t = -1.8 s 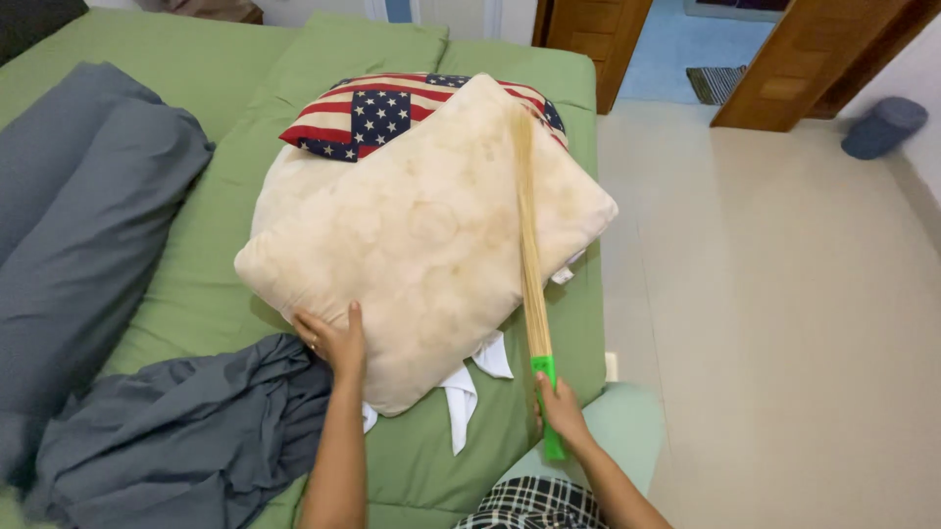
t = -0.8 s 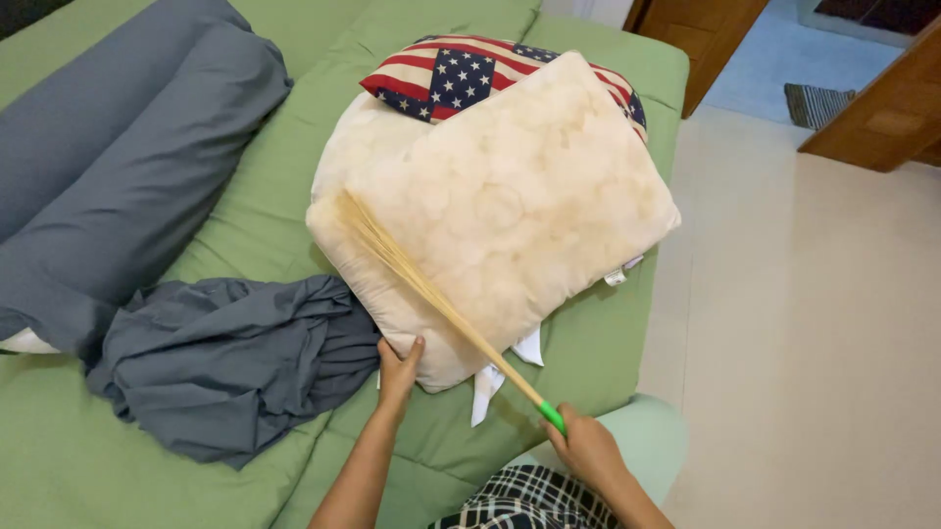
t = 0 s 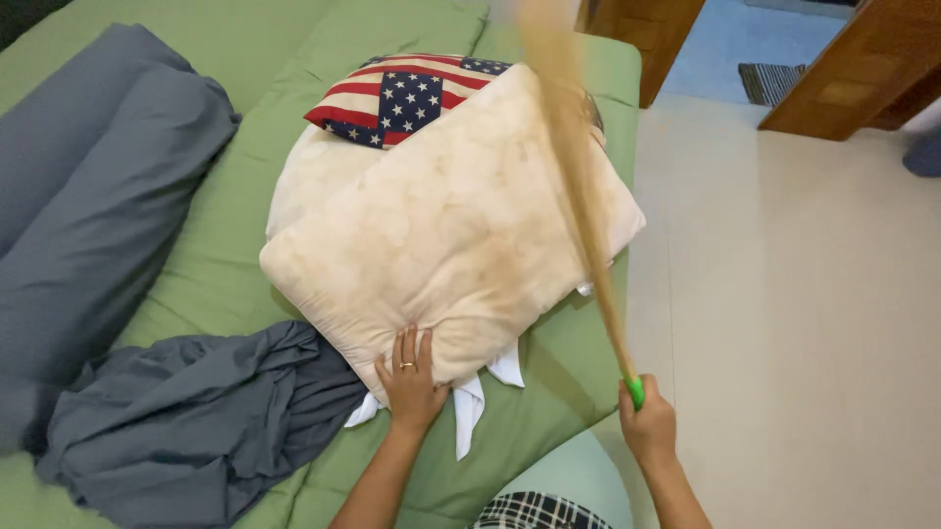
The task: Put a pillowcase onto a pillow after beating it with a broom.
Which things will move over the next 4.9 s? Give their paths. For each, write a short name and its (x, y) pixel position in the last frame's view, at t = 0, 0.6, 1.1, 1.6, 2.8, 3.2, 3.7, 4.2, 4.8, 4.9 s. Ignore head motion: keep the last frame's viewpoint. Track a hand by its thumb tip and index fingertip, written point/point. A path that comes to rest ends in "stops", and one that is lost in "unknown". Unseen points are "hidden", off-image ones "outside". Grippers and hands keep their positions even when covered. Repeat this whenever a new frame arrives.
stick broom with green handle: (588, 228) (908, 250) (681, 194) (791, 194) (680, 290) (435, 226) (624, 188) (742, 191) (787, 222) (838, 300)
stained cream pillow: (453, 235) (502, 199) (534, 197) (514, 176) (424, 217) (424, 217) (424, 217) (451, 241) (436, 203) (446, 205)
left hand: (451, 381)/(427, 330) (431, 256)/(428, 242) (466, 238)/(471, 229) (363, 217)/(404, 194) (307, 352)/(302, 345) (267, 400)/(266, 395) (284, 311)/(277, 307) (380, 205)/(341, 191) (357, 172)/(343, 149) (345, 204)/(331, 181)
right hand: (630, 380)/(640, 384) (789, 374)/(834, 371) (672, 355)/(707, 313) (683, 356)/(735, 332) (569, 375)/(558, 372) (517, 391)/(528, 380) (570, 342)/(575, 346) (627, 344)/(623, 352) (713, 350)/(699, 350) (757, 366)/(742, 362)

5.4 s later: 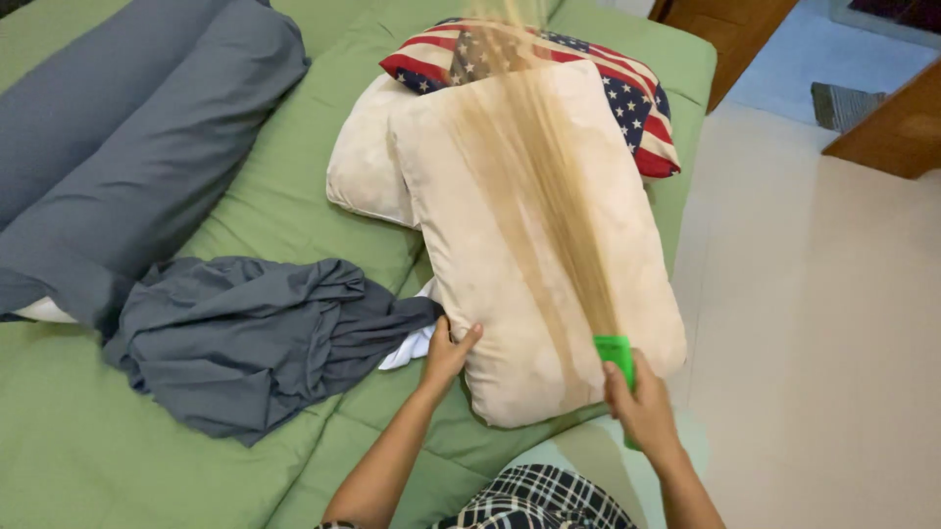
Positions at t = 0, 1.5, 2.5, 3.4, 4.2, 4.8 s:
stick broom with green handle: (566, 228) (447, 101) (427, 108) stops
stained cream pillow: (537, 242) (560, 285) (535, 348) (549, 355) (589, 415) (589, 415)
gray pillowcase: (243, 353) (243, 353) (243, 353) hidden (421, 256) (542, 294)
left hand: (477, 326)/(460, 316) (543, 394)/(533, 357) (400, 394)/(394, 388) unknown
right hand: (609, 366)/(612, 368) (545, 180)/(561, 150) (572, 265)/(593, 274) (610, 283)/(625, 277) (554, 301)/(552, 286) (721, 266)/(694, 267)

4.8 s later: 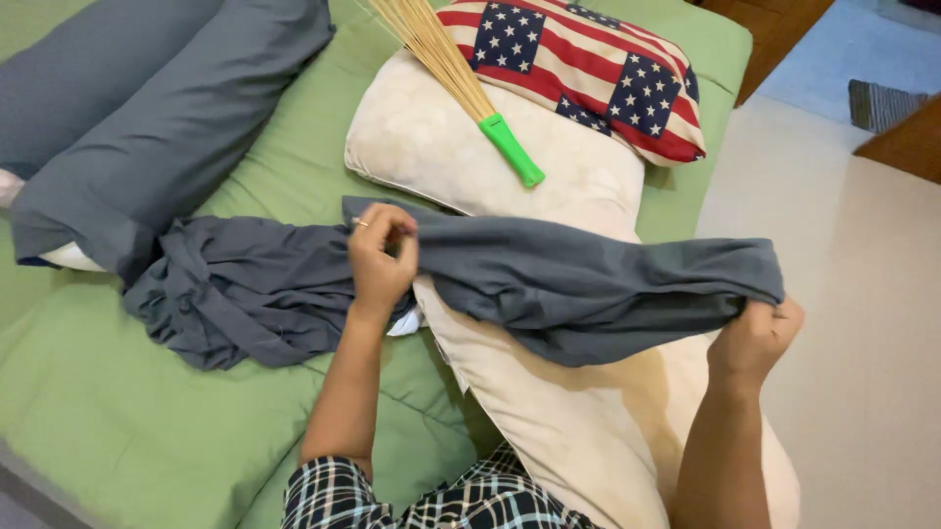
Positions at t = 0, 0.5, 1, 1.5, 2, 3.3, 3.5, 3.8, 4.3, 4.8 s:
stained cream pillow: (610, 419) (610, 419) (610, 419) (610, 419) (610, 419) (736, 406) (632, 389) (613, 375) (581, 385) (571, 379)
gray pillowcase: (573, 282) (629, 297) (610, 296) (592, 221) (556, 190) (563, 150) (618, 178) (681, 175) (676, 221) (615, 219)
left hand: (414, 238)/(415, 233) (490, 244)/(496, 238) (489, 163)/(488, 164) (531, 202)/(535, 167) (457, 176)/(465, 175) (585, 52)/(556, 61) (719, 87)/(692, 95) (726, 195)/(739, 188) (566, 237)/(593, 236) (460, 268)/(465, 254)
right hand: (754, 275)/(725, 274) (754, 284)/(763, 268) (727, 324)/(691, 324) (672, 288)/(674, 271) (658, 253)/(657, 233) (888, 349)/(861, 293) (855, 345)/(830, 283) (706, 267)/(679, 241) (654, 256)/(652, 241) (614, 258)/(622, 242)

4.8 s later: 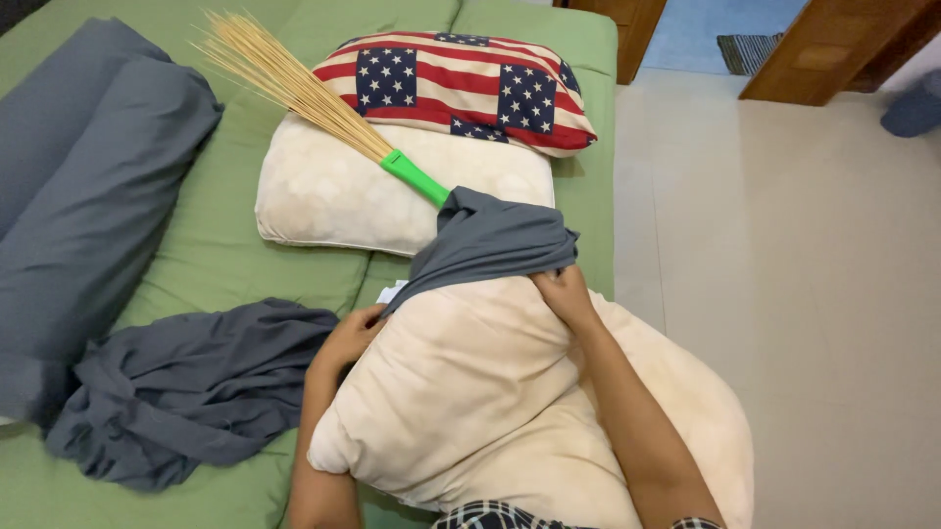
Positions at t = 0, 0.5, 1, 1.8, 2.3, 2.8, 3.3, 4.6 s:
stained cream pillow: (515, 404) (515, 404) (530, 393) (574, 361) (605, 374) (616, 378) (626, 378) (660, 298)
gray pillowcase: (497, 242) (497, 238) (487, 247) (514, 214) (500, 219) (507, 233) (508, 268) (528, 134)
left hand: (388, 316)/(391, 301) (403, 267)/(389, 243) (390, 289)/(394, 280) (452, 273)/(439, 264) (461, 247)/(461, 226) (502, 271)/(510, 247) (542, 351)/(548, 333) (491, 263)/(457, 238)
right hand: (530, 267)/(534, 249) (563, 246)/(574, 239) (538, 259)/(571, 230) (630, 253)/(659, 244) (521, 303)/(528, 271) (500, 292)/(498, 268) (482, 293)/(475, 269) (669, 259)/(743, 243)

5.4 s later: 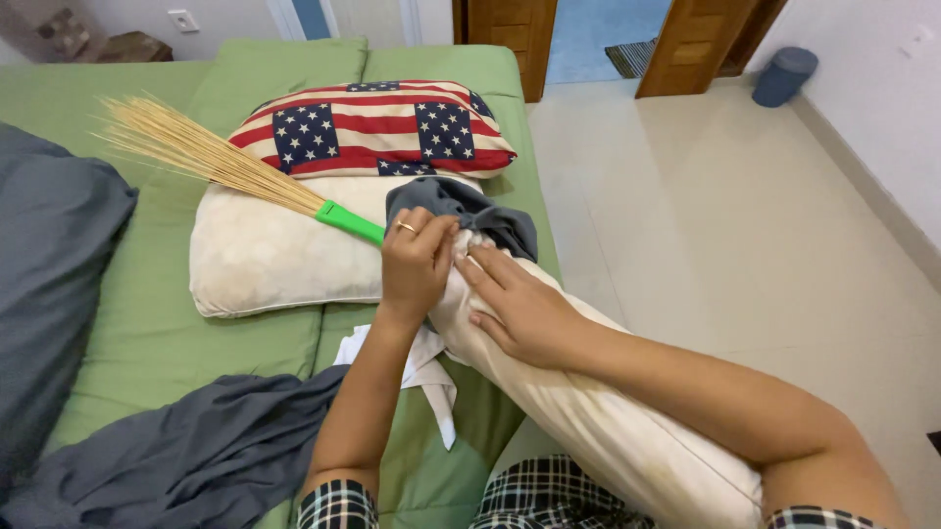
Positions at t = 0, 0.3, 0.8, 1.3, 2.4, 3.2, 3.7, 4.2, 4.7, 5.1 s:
stained cream pillow: (595, 389) (600, 388) (593, 386) (602, 406) (513, 390) (504, 397) (497, 371) (497, 401) (489, 404) (496, 423)
gray pillowcase: (463, 209) (454, 235) (452, 222) (444, 244) (465, 216) (474, 247) (465, 246) (452, 269) (442, 261) (475, 281)
left hand: (450, 226)/(450, 223) (497, 269)/(495, 272) (484, 275)/(461, 250) (443, 310)/(424, 287) (419, 272)/(409, 257) (400, 291)/(397, 273) (378, 312)/(378, 295) (376, 366)/(379, 350) (405, 348)/(391, 338) (420, 339)/(409, 319)
right hand: (473, 320)/(461, 258) (493, 302)/(489, 285) (499, 282)/(515, 234) (516, 310)/(511, 271) (563, 278)/(573, 259) (564, 298)/(560, 288) (570, 289)/(562, 274) (571, 328)/(564, 310) (479, 320)/(473, 316) (487, 368)/(500, 359)

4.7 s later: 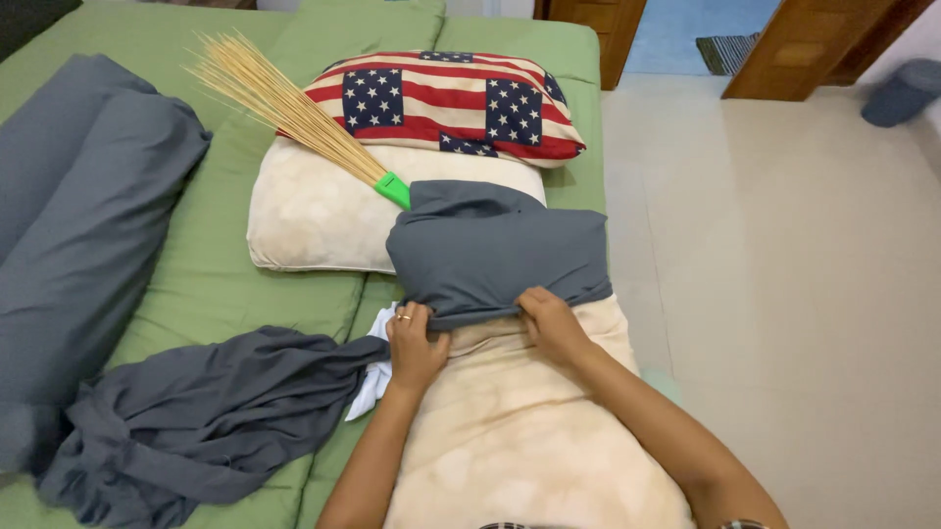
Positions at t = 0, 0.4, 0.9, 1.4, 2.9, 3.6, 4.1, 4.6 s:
stained cream pillow: (522, 404) (527, 426) (528, 440) (523, 417) (521, 409) (522, 404) (528, 387) (535, 399)
gray pillowcase: (497, 253) (528, 279) (535, 289) (545, 260) (508, 262) (515, 255) (504, 264) (523, 266)
left hand: (447, 333)/(435, 321) (464, 328)/(457, 306) (462, 335)/(457, 328) (468, 309)/(467, 275) (402, 283)/(413, 279) (445, 316)/(450, 298) (445, 317)/(443, 315) (448, 310)/(442, 299)
right hand: (525, 319)/(519, 313) (525, 368)/(540, 362) (522, 372)/(522, 367) (533, 303)/(528, 269) (500, 344)/(487, 326) (533, 324)/(532, 310) (617, 287)/(612, 274) (625, 325)/(627, 310)

